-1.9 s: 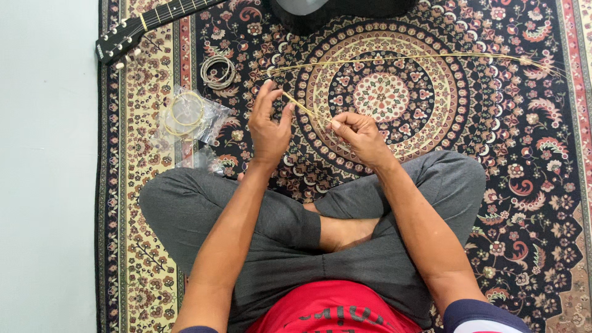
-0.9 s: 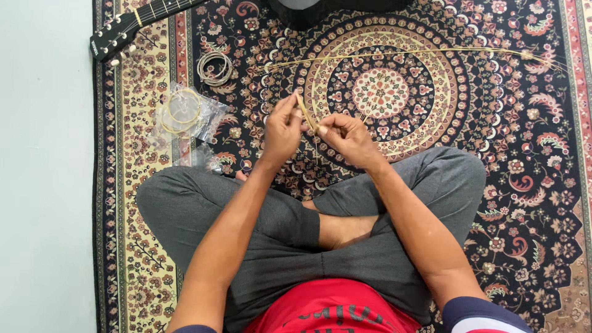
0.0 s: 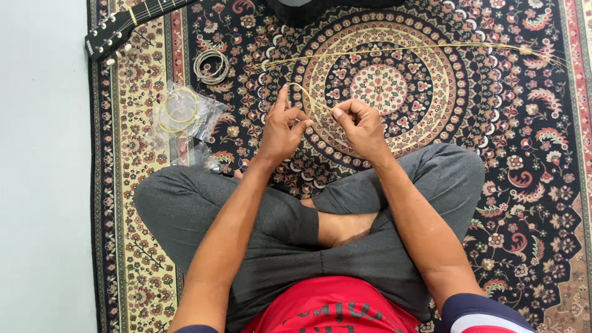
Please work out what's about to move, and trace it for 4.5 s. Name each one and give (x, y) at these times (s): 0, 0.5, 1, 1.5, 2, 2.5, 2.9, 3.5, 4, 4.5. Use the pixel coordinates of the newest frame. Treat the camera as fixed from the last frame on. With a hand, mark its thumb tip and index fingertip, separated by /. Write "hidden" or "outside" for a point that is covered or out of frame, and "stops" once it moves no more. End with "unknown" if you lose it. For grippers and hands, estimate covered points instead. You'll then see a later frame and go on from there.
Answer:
gold guitar string: (307, 95) (307, 99) (310, 99) (309, 94) (306, 90) (297, 86) (315, 88) (300, 84) (295, 79) (308, 73)
left hand: (310, 121)/(309, 120) (315, 118)/(313, 121) (317, 118)/(312, 123) (308, 110)/(307, 114) (305, 110)/(302, 115) (296, 103)/(296, 108) (320, 122)/(319, 125) (304, 112)/(304, 115) (306, 115)/(305, 120) (318, 127)/(317, 129)
right hand: (336, 110)/(332, 112) (322, 121)/(319, 116) (316, 124)/(319, 121) (317, 130)/(318, 127) (322, 129)/(319, 126) (328, 129)/(324, 129) (320, 128)/(317, 124) (332, 133)/(327, 134) (325, 136)/(323, 134) (322, 127)/(318, 127)

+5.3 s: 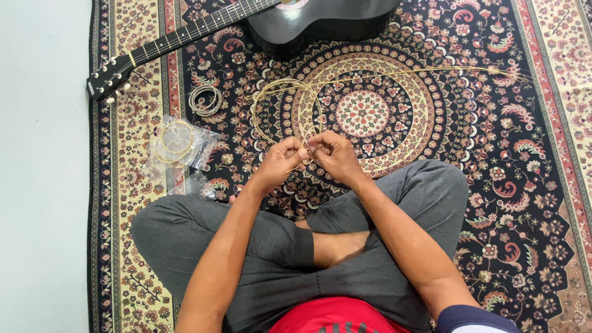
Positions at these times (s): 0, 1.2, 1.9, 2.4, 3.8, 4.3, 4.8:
gold guitar string: (290, 106) (326, 186) (341, 167) (337, 174) (288, 135) stops
left hand: (307, 148)/(304, 151) (306, 195)/(301, 198) (289, 166)/(283, 175) (270, 148)/(271, 157) (290, 136)/(291, 127) (281, 131)/(285, 127) (278, 129)/(280, 132)
right hand: (312, 148)/(309, 142) (312, 158)/(308, 164) (377, 107)/(373, 105) (391, 139)/(397, 126) (301, 148)/(296, 143) stops

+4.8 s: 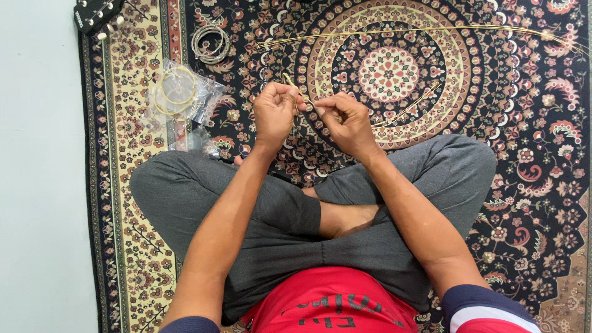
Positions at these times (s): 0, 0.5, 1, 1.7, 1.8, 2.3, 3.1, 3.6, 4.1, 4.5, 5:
gold guitar string: (303, 97) (308, 97) (317, 89) (303, 85) (297, 81) (306, 78) (290, 76) (298, 76) (293, 68) (295, 62) (298, 57)
left hand: (294, 86)/(295, 90) (288, 85)/(294, 89) (299, 89)/(304, 92) (294, 84)/(295, 90) (284, 79)/(286, 86) (309, 94)/(311, 100) (277, 83)/(280, 89) (288, 88)/(291, 92) (298, 92)/(300, 96) (316, 104)/(316, 108) (316, 104)/(316, 108)
right hand: (319, 109)/(313, 104) (320, 110)/(312, 106) (323, 111)/(316, 108) (327, 114)/(324, 114) (335, 112)/(331, 113) (324, 110)/(328, 111) (354, 110)/(353, 114) (343, 103)/(343, 108) (334, 104)/(332, 110) (318, 115)/(316, 117) (324, 114)/(320, 116)

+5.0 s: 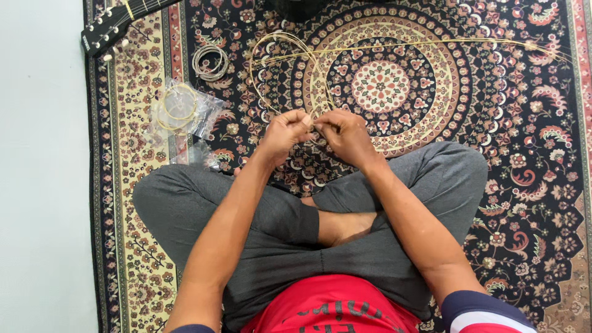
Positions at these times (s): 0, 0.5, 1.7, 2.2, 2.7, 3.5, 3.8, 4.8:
gold guitar string: (291, 72) (297, 67) (340, 172) (330, 156) (321, 151) (332, 103) (324, 108) (317, 100)
left hand: (311, 116)/(311, 120) (314, 120)/(314, 125) (318, 159)/(317, 160) (298, 140)/(299, 146) (296, 137)/(298, 141) (266, 91)/(272, 103) (318, 116)/(319, 112) (299, 107)/(306, 115)
right hand: (318, 125)/(314, 126) (316, 135)/(310, 135) (340, 110)/(333, 113) (374, 99)/(377, 82) (322, 146)/(322, 144) (339, 110)/(336, 110) (327, 112)/(323, 113) (311, 125)/(308, 115)

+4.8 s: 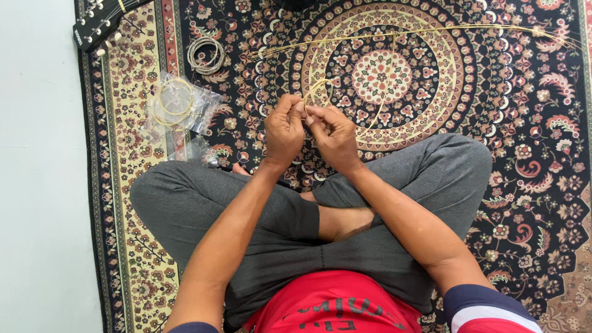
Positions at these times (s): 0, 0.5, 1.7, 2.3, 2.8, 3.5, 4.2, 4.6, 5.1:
gold guitar string: (314, 93) (320, 95) (287, 91) (308, 81) (278, 79) (274, 68) (285, 57) (290, 51) (303, 50)
left hand: (296, 100)/(303, 109) (305, 102)/(310, 109) (267, 84)/(272, 88) (299, 98)/(303, 102) (259, 86)/(266, 90) (266, 88)/(273, 93) (287, 98)/(292, 101) (292, 99)/(298, 105) (298, 103)/(303, 108)
right hand: (309, 119)/(306, 109) (315, 112)/(313, 108) (307, 129)/(306, 129) (307, 118)/(307, 118) (315, 128)/(315, 129) (314, 128)/(316, 130) (314, 123)/(307, 120) stops

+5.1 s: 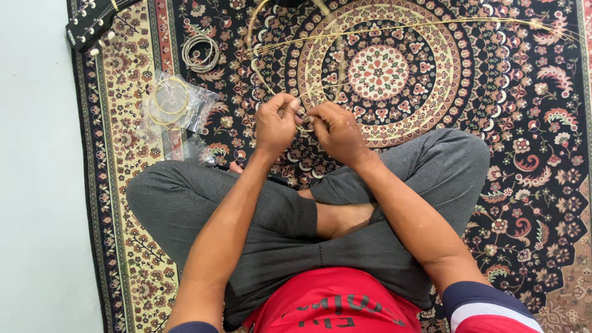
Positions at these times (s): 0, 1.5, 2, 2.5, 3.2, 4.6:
gold guitar string: (298, 46) (323, 168) (346, 157) (341, 149) (312, 162) (312, 50)
left hand: (294, 100)/(300, 105) (300, 136)/(302, 143) (273, 107)/(278, 111) (253, 84)/(257, 90) (287, 128)/(280, 138) (201, 76)/(210, 75)
right hand: (312, 117)/(305, 115) (324, 115)/(325, 123) (425, 49)/(418, 48) (458, 47)/(455, 46) (376, 73)/(366, 76) (400, 54)/(397, 55)

